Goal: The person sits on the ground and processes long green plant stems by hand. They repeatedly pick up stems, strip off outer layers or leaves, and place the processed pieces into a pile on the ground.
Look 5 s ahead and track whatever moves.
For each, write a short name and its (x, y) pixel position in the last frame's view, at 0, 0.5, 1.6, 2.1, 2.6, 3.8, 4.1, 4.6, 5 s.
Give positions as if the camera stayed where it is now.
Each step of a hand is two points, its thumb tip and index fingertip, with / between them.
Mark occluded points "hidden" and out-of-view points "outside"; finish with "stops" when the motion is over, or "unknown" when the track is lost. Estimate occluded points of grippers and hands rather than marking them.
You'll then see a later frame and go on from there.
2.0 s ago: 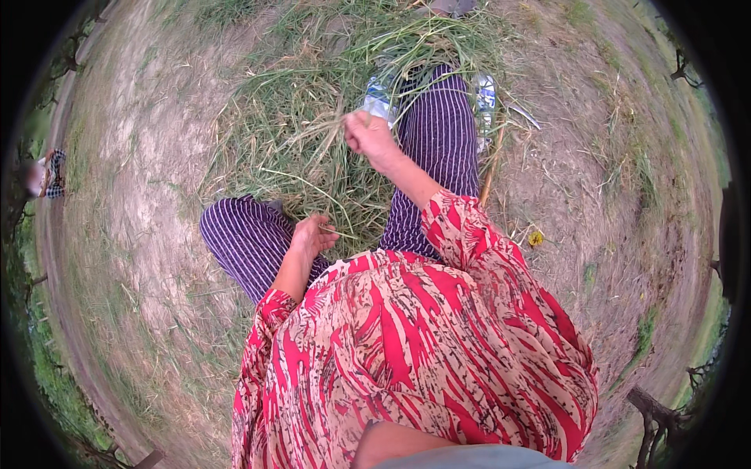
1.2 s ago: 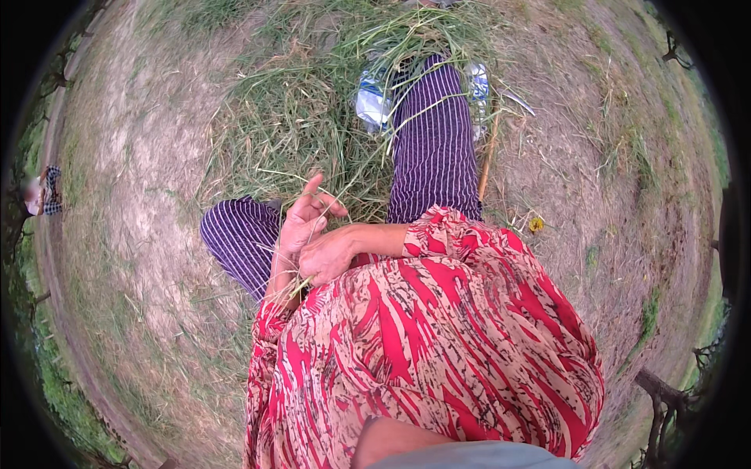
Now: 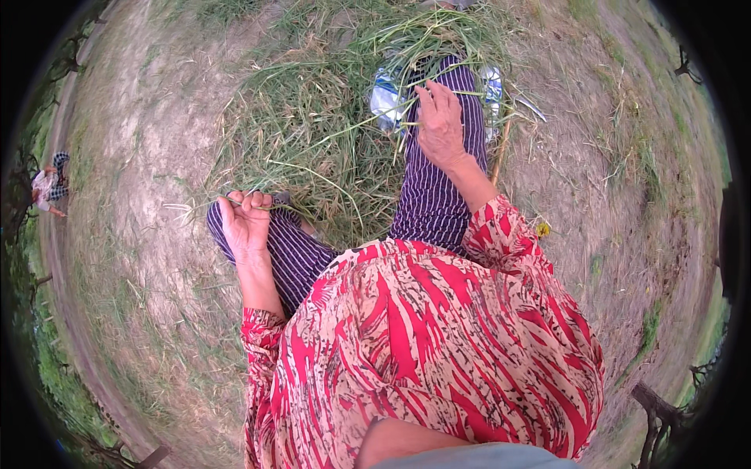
long green plant stem: (277, 178) (287, 131) (298, 153) (312, 185) (309, 192) (310, 192) (303, 192) (304, 190) (317, 173)
left hand: (217, 198)/(236, 199) (191, 175)/(201, 171) (268, 161)/(261, 158) (302, 181)/(308, 179) (296, 181)/(305, 181) (282, 183)/(296, 182) (283, 183)/(298, 183) (297, 182)/(312, 185) (333, 190)/(343, 195)
right hand: (426, 113)/(418, 97) (405, 120)/(399, 115) (328, 172)/(330, 179) (338, 195)/(332, 196) (336, 203)/(338, 210) (356, 202)/(352, 210) (350, 203)/(347, 212) (354, 211)/(358, 211) (359, 207)/(362, 204)

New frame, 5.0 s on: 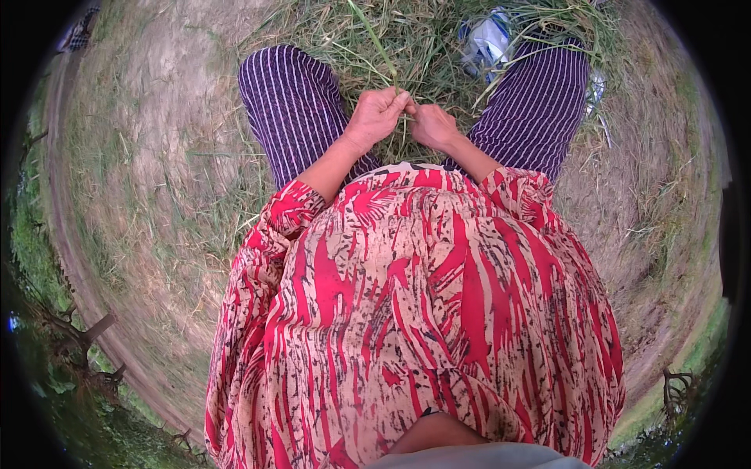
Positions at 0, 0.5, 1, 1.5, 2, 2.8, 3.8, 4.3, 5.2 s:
long green plant stem: (388, 68) (403, 61) (386, 91) (378, 98) (387, 99) hidden (442, 81) (421, 73) (386, 86)
left hand: (403, 93)/(410, 103) (410, 106)/(409, 118) (380, 80)/(390, 88) (366, 74)/(378, 78) (386, 82)/(394, 92) (369, 87)/(376, 95) (417, 112)/(423, 114) (410, 99)/(418, 101) (387, 74)/(393, 73)
right hand: (415, 123)/(418, 121) (411, 94)/(401, 94) (400, 116)/(397, 125) (402, 119)/(399, 130) (400, 123)/(401, 123) (386, 148)/(397, 154) (439, 78)/(430, 87) (431, 90)/(433, 101) (420, 105)/(426, 100)

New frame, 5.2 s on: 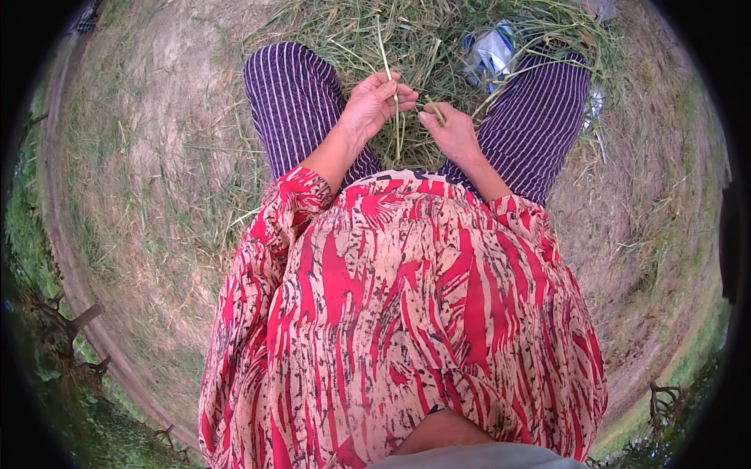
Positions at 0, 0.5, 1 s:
long green plant stem: (392, 91) (446, 102) (443, 103)
left hand: (394, 80)/(400, 80) (424, 118)/(425, 123) (422, 111)/(424, 117)
right hand: (424, 112)/(430, 108) (447, 93)/(442, 103) (446, 94)/(440, 102)

